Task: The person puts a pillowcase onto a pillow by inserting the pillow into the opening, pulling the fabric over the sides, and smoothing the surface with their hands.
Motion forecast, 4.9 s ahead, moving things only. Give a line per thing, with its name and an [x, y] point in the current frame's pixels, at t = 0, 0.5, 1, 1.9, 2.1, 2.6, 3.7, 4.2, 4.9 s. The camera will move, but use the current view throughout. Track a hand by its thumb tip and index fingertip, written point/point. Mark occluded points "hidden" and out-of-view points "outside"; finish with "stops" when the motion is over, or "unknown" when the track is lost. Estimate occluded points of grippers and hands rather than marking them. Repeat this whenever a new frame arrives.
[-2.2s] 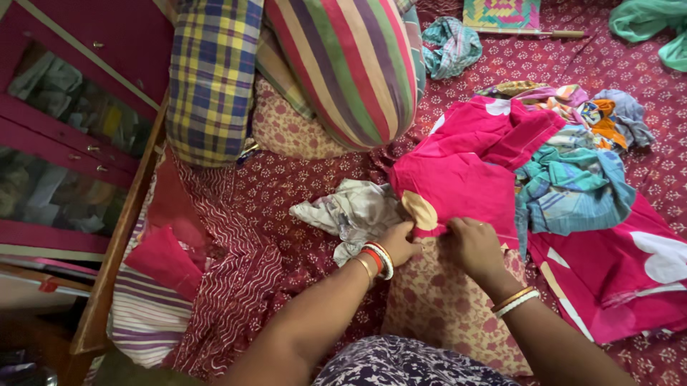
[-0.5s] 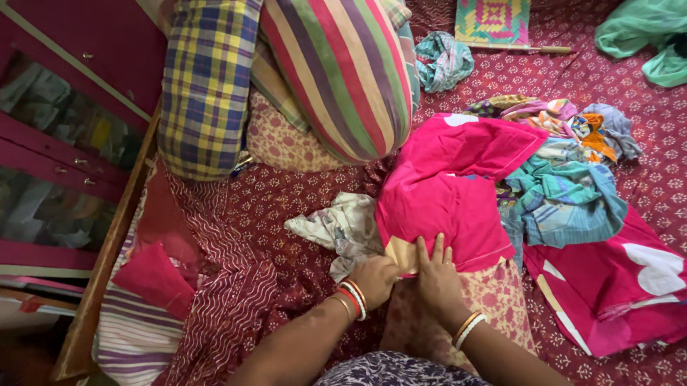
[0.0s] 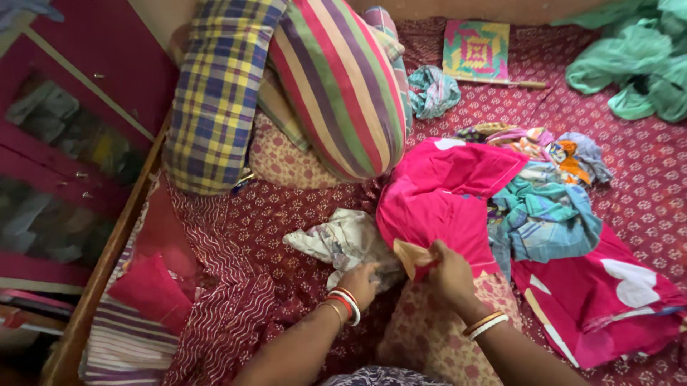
beige pillow with pink floral print: [449, 302] [415, 254] [445, 298] [452, 285] [450, 287] [442, 293] [437, 295] [444, 293] [449, 302]
pink pillowcase with hearts: [442, 198] [438, 173] [469, 214] [470, 205] [468, 204] [472, 217] [466, 221] [470, 225] [474, 232]
left hand: [377, 282]/[377, 264] [378, 229]/[376, 208] [419, 286]/[424, 275] [449, 292]/[454, 258] [450, 296]/[456, 260] [441, 290]/[441, 262] [437, 297]/[431, 278] [425, 285]/[420, 254] [438, 289]/[435, 255]
right hand: [438, 266]/[433, 252] [479, 233]/[477, 227] [529, 284]/[537, 284] [497, 257]/[502, 258] [492, 257]/[497, 257] [489, 281]/[492, 282] [437, 281]/[433, 274] [504, 297]/[506, 284] [503, 314]/[498, 308]

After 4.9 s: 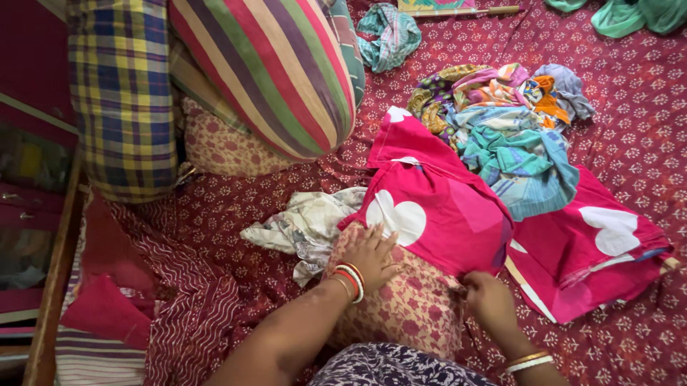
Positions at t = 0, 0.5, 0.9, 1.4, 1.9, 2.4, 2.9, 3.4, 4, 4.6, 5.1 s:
beige pillow with pink floral print: [410, 284] [413, 278] [414, 265] [415, 275] [414, 288] [409, 294] [408, 305] [402, 296] [397, 291] [402, 299] [391, 287]
pink pillowcase with hearts: [438, 198] [433, 196] [424, 196] [467, 181] [470, 181] [481, 193] [481, 204] [478, 202] [481, 196] [473, 206] [463, 185]
left hand: [400, 269]/[395, 231] [413, 277]/[406, 229] [411, 278]/[402, 232] [411, 276]/[402, 230] [405, 284]/[396, 244] [383, 314]/[376, 268] [386, 325]/[386, 277] [425, 350]/[444, 307] [440, 329]/[441, 289] [354, 247]/[357, 232] [342, 229]/[348, 222]
right hand: [472, 284]/[467, 278] [462, 160]/[465, 158] [433, 174]/[442, 160] [546, 177]/[548, 180] [481, 282]/[489, 283] [485, 320]/[485, 321] [475, 308]/[490, 303] [475, 303]/[473, 299] [464, 319]/[463, 313] [453, 300]/[455, 296] [360, 219]/[375, 212]

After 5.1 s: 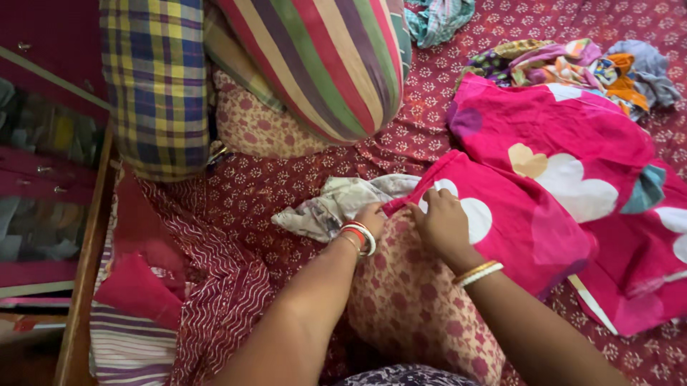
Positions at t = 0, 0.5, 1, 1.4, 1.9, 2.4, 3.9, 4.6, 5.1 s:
beige pillow with pink floral print: [435, 281] [438, 282] [458, 265] [434, 269] [437, 267] [429, 274] [435, 268] [426, 260] [431, 263]
pink pillowcase with hearts: [531, 177] [526, 173] [543, 163] [522, 182] [530, 173] [526, 183] [533, 186] [532, 170] [522, 169]
left hand: [382, 214]/[389, 206] [418, 217]/[414, 215] [447, 218]/[445, 217] [386, 219]/[381, 221] [408, 224]/[395, 211] [434, 259]/[433, 237] [453, 304]/[453, 267] [377, 200]/[366, 172] [396, 217]/[397, 209]
right hand: [411, 207]/[427, 200] [433, 216]/[446, 197] [521, 179]/[523, 175] [429, 234]/[434, 224] [471, 239]/[474, 231] [439, 265]/[439, 262] [496, 305]/[497, 303] [435, 273]/[459, 231] [437, 274]/[459, 235]

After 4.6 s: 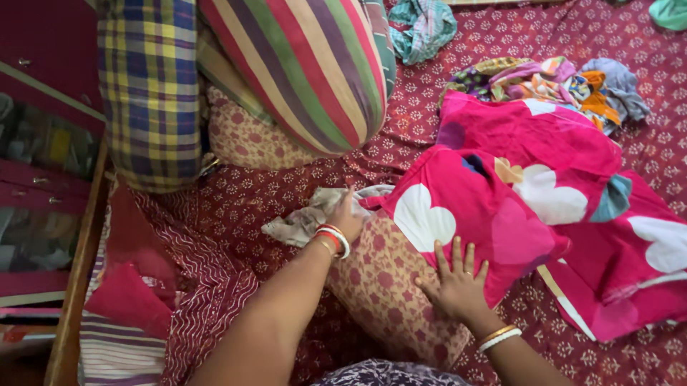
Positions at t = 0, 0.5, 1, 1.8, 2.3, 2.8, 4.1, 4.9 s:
beige pillow with pink floral print: [408, 270] [413, 273] [416, 308] [440, 330] [479, 339] [474, 334] [440, 364] [414, 347]
pink pillowcase with hearts: [505, 182] [495, 181] [502, 198] [515, 217] [538, 222] [525, 217] [497, 242] [470, 236]
left hand: [360, 212]/[350, 184] [379, 228]/[380, 221] [416, 266]/[416, 263] [445, 280]/[436, 251] [471, 297]/[460, 276] [438, 282]/[434, 277] [423, 351]/[427, 338] [367, 309]/[370, 298]
right hand: [416, 282]/[439, 242] [419, 283]/[439, 245] [411, 276]/[468, 239] [501, 312]/[506, 302] [559, 318]/[563, 312] [550, 309]/[555, 304] [486, 299]/[486, 296] [460, 355]/[461, 349]

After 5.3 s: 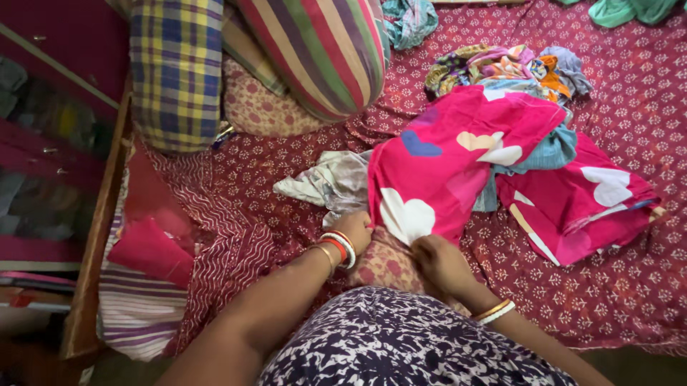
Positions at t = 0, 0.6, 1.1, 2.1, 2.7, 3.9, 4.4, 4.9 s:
beige pillow with pink floral print: [408, 247] [403, 250] [400, 252] [381, 245] [409, 210] [452, 165] [492, 200] [491, 246]
pink pillowcase with hearts: [456, 155] [452, 158] [448, 157] [442, 159] [455, 127] [506, 33] [519, 82] [438, 161]
left hand: [369, 227]/[368, 226] [361, 226]/[352, 224] [380, 238]/[354, 201] [368, 224]/[366, 225] [398, 156]/[396, 159] [407, 99]/[410, 91] [432, 128]/[423, 138] [446, 198]/[443, 201]
right hand: [416, 254]/[416, 251] [460, 254]/[463, 245] [468, 261]/[461, 256] [352, 245]/[395, 193] [449, 173]/[445, 159] [536, 103]/[505, 87] [577, 136]/[561, 127] [528, 181]/[529, 150]

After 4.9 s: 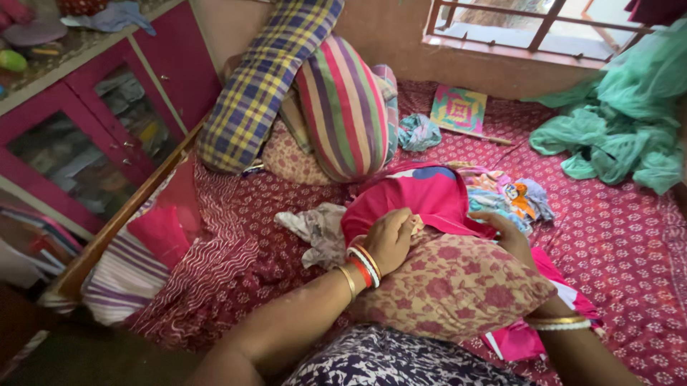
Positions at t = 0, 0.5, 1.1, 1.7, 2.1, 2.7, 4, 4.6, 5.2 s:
beige pillow with pink floral print: [440, 273] [396, 258] [367, 255] [365, 254] [380, 260] [372, 251] [352, 249] [335, 241] [388, 230]
pink pillowcase with hearts: [413, 202] [383, 195] [370, 194] [373, 206] [384, 215] [373, 188] [344, 201] [333, 192] [353, 169]
left hand: [411, 217]/[409, 221] [364, 223]/[362, 219] [355, 222]/[369, 220] [316, 226]/[317, 222] [336, 205]/[337, 203] [377, 188]/[380, 182] [342, 222]/[350, 221] [343, 213]/[351, 212] [333, 203]/[336, 196]
right hand: [476, 238]/[480, 217] [437, 233]/[432, 226] [399, 245]/[402, 243] [396, 237]/[402, 227] [446, 264]/[449, 266] [422, 285]/[417, 283] [387, 248]/[393, 241] [349, 255]/[361, 221] [423, 188]/[420, 173]

